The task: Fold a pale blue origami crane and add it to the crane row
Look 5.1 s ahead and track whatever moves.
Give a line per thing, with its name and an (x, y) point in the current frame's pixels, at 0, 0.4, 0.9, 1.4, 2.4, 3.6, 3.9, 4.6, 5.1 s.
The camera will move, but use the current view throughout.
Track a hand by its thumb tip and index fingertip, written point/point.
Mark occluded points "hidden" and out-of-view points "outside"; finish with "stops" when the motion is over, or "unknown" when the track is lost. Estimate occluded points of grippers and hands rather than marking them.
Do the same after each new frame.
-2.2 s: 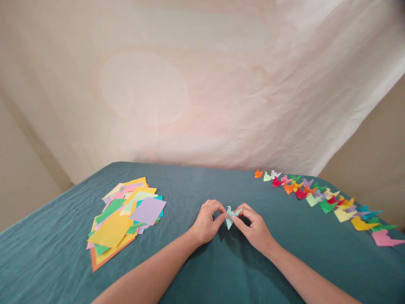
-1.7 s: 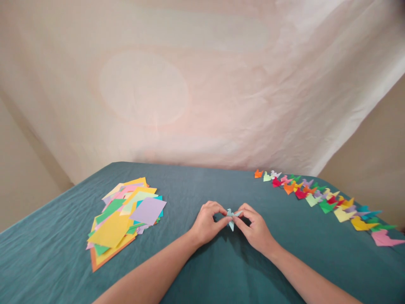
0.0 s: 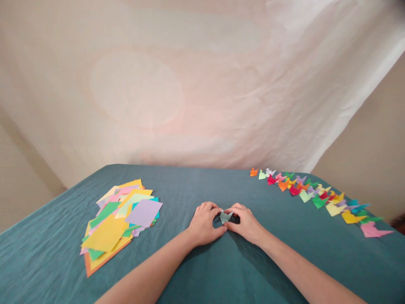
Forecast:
pale blue origami crane: (225, 218) (225, 217) (225, 218) (225, 216) (228, 210) (244, 170) stops
left hand: (224, 228)/(225, 215) (225, 229)/(226, 211) (212, 210)/(218, 204) (221, 220)/(223, 217) (219, 213)/(221, 209) (217, 216)/(221, 214) (217, 216)/(221, 214) (217, 218)/(221, 215) (215, 219)/(220, 217)
right hand: (225, 223)/(223, 214) (225, 225)/(222, 210) (236, 215)/(231, 205) (230, 218)/(227, 213) (236, 207)/(232, 208) (249, 169)/(250, 167) (249, 169)/(251, 167) (232, 201)/(228, 199) (224, 229)/(220, 226)

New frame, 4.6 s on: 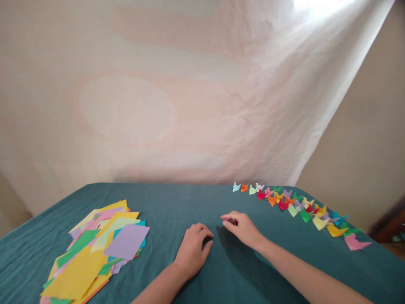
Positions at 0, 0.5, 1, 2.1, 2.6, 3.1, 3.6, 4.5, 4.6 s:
small yellow paper square: (122, 217) (122, 217) (122, 217) (122, 217) (124, 221) (123, 220) (118, 213) (202, 236) (206, 242)
left hand: (210, 242)/(215, 239) (208, 244)/(214, 241) (190, 251)/(193, 237) (110, 230)/(107, 231) (111, 229)/(110, 230) (111, 229)/(112, 227) (108, 210)/(110, 208) (196, 221)/(199, 222) (199, 225)/(203, 227)
right hand: (226, 222)/(221, 219) (218, 256)/(213, 252) (218, 262)/(212, 260) (217, 263)/(211, 262) (217, 262)/(210, 261) (216, 263)/(209, 261) (218, 260)/(210, 258) (219, 253)/(217, 228) (215, 259)/(219, 223)

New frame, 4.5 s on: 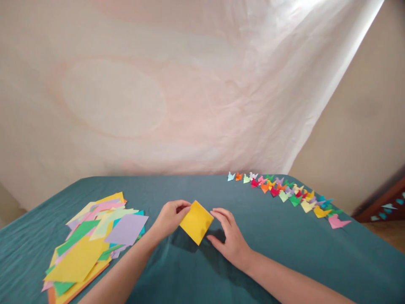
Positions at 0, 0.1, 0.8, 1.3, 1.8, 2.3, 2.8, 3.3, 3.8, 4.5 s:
small yellow paper square: (197, 222) (200, 227) (202, 229) (199, 229) (200, 229) (200, 230) (199, 230) (196, 234) (198, 240) (205, 225)
small pink paper square: hidden hidden hidden hidden hidden hidden hidden (202, 212) (161, 214) (126, 227)
left hand: (190, 209)/(194, 210) (194, 213)/(198, 214) (197, 214)/(199, 214) (194, 214)/(197, 213) (195, 213)/(197, 213) (195, 214)/(198, 213) (195, 214)/(197, 211) (195, 214)/(196, 212) (157, 205)/(159, 200) (185, 213)/(189, 206)
right hand: (212, 236)/(211, 214) (209, 242)/(213, 210) (209, 244)/(211, 215) (213, 231)/(209, 219) (218, 223)/(211, 222) (216, 225)/(214, 221) (214, 231)/(208, 219) (213, 237)/(202, 239) (210, 245)/(208, 250) (217, 226)/(216, 237)

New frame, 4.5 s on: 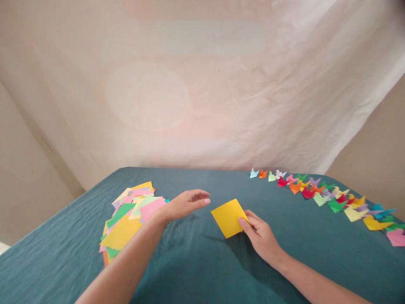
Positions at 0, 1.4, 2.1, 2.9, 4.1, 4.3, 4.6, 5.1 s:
left hand: (208, 203)/(211, 198) (223, 216)/(226, 220) (230, 225)/(229, 231) (246, 252)/(240, 222) unknown
right hand: (241, 220)/(239, 231) (243, 226)/(235, 225) (238, 224)/(240, 233) (237, 215)/(239, 222) (240, 225)/(233, 221) (240, 225)/(234, 222) stops

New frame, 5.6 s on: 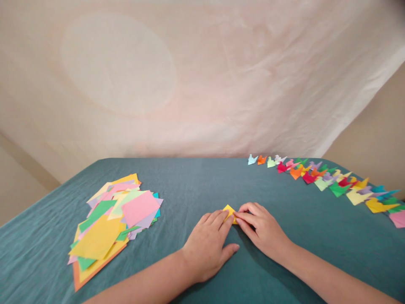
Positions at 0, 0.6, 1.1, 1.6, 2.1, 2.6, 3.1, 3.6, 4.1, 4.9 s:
small yellow paper square: (230, 213) (230, 213) (230, 214) (230, 213) (230, 213) (231, 214) (232, 215) (235, 218) (236, 219) (233, 217)
right hand: (240, 220)/(234, 220) (240, 220)/(234, 220) (240, 220)/(235, 221) (239, 227)/(231, 225) (237, 231)/(231, 225) (238, 234)/(230, 224) (242, 235)/(230, 227) (254, 230)/(245, 232) (264, 223)/(249, 230) (242, 219)/(237, 218)

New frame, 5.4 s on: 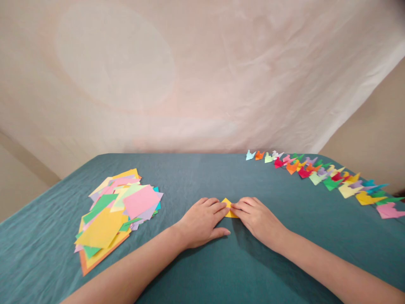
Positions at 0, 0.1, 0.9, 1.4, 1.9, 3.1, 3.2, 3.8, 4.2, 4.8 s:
left hand: (232, 235)/(232, 211) (231, 238)/(233, 215) (229, 237)/(231, 220) (227, 237)/(224, 221) (224, 238)/(214, 219) (227, 234)/(228, 221) (229, 239)/(229, 219) (228, 236)/(226, 220) (216, 228)/(212, 224) (221, 221)/(216, 204)
right hand: (236, 216)/(229, 212) (237, 216)/(229, 212) (241, 222)/(229, 214) (240, 221)/(229, 215) (240, 221)/(229, 215) (240, 221)/(228, 215) (241, 222)/(228, 216) (245, 222)/(239, 219) (251, 221)/(251, 225) (245, 209)/(236, 204)

